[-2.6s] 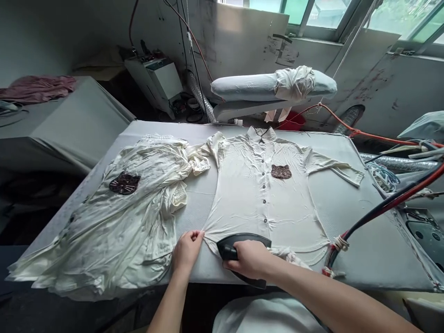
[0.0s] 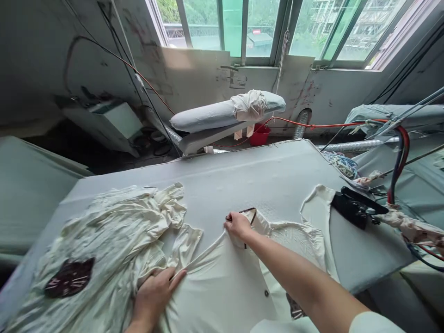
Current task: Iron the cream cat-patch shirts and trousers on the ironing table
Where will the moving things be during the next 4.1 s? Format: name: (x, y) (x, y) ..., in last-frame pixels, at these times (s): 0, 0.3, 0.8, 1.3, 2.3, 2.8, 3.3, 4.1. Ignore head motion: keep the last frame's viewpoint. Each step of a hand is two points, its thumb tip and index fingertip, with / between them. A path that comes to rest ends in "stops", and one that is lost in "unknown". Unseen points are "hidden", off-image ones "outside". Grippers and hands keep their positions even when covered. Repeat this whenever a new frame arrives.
black steam iron: (356, 207) (356, 207) (356, 207) (356, 207) (356, 207) (356, 207) (356, 207) (326, 229)
cream button-up shirt with cat patch: (250, 277) (262, 269) (260, 268) (260, 285) (257, 273) (251, 271) (270, 274) (273, 277)
left hand: (179, 274)/(169, 288) (238, 219)/(237, 216) (242, 217)/(235, 219) (223, 275)/(228, 259) (227, 231)/(226, 242) (206, 254)/(208, 262) (268, 217)/(263, 230) (267, 212)/(262, 218)
right hand: (225, 225)/(225, 222) (287, 218)/(281, 214) (260, 216)/(256, 209) (289, 239)/(277, 231) (257, 217)/(257, 219) (225, 237)/(229, 239) (262, 264)/(263, 265) (318, 228)/(321, 230)

